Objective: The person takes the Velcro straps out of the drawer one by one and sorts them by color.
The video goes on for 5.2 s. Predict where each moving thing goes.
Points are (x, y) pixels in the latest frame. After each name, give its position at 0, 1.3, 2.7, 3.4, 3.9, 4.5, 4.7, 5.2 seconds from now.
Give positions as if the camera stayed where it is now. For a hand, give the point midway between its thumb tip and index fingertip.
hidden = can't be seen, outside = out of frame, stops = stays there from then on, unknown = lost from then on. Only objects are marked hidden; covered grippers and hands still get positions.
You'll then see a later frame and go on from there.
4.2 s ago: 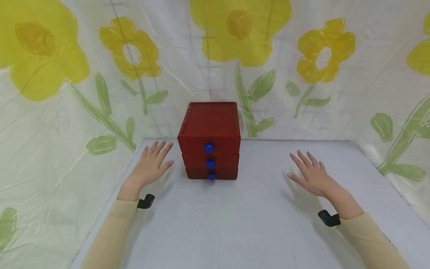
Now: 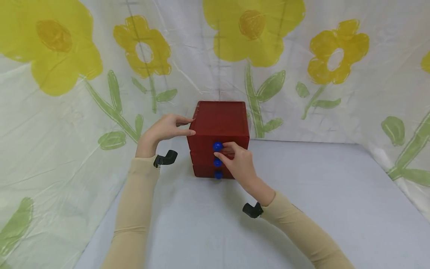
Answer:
red drawer with blue knob: (218, 143) (218, 144) (217, 152) (216, 155) (216, 157) (216, 159) (216, 161) (215, 165)
right hand: (216, 151) (214, 152) (213, 162) (213, 169) (213, 171) (213, 174) (212, 176) (212, 182)

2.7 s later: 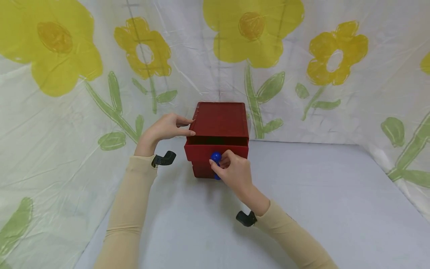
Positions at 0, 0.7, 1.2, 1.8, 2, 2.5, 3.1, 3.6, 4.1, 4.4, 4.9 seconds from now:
red drawer with blue knob: (216, 152) (216, 156) (216, 158) (216, 160) (215, 162) (215, 165) (215, 168) stops
right hand: (213, 163) (213, 169) (213, 171) (213, 175) (212, 177) (212, 182) (212, 186) (212, 188) (211, 189) (215, 187) (224, 176)

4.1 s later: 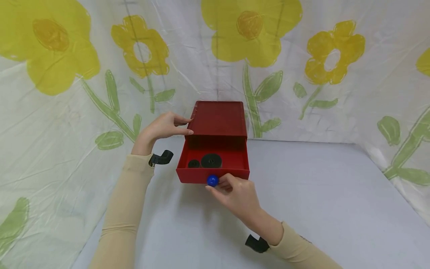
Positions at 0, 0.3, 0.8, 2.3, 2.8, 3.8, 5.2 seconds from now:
large black Velcro roll: (212, 161) (212, 161) (212, 161) (212, 161) (212, 161) (212, 161) (227, 148)
right hand: (210, 188) (213, 186) (223, 175) (212, 154) (209, 158) (209, 162) (225, 148)

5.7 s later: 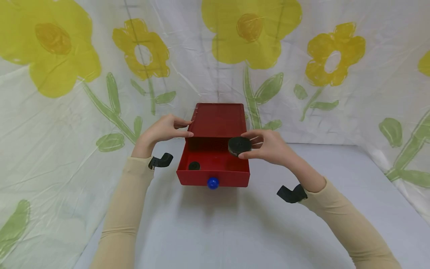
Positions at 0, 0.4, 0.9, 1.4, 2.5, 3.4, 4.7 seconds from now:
large black Velcro roll: (240, 146) (251, 142) (263, 143) (270, 148) (276, 157) (272, 164) (274, 166)
right hand: (238, 146) (249, 143) (261, 144) (268, 149) (274, 158) (270, 163) (272, 167)

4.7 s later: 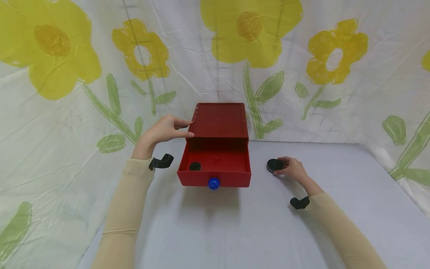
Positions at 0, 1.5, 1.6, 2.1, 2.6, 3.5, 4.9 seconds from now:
right hand: (274, 166) (277, 159) (277, 159) (268, 153) (251, 150) (218, 151) (194, 160)

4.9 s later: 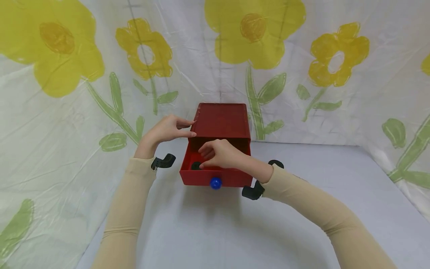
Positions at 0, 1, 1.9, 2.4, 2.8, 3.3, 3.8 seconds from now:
small black Velcro roll: (197, 166) (197, 166) (199, 164) (209, 158) (218, 156) (229, 152) (242, 149)
right hand: (197, 160) (194, 166) (197, 164) (205, 158) (214, 156) (228, 153) (241, 149)

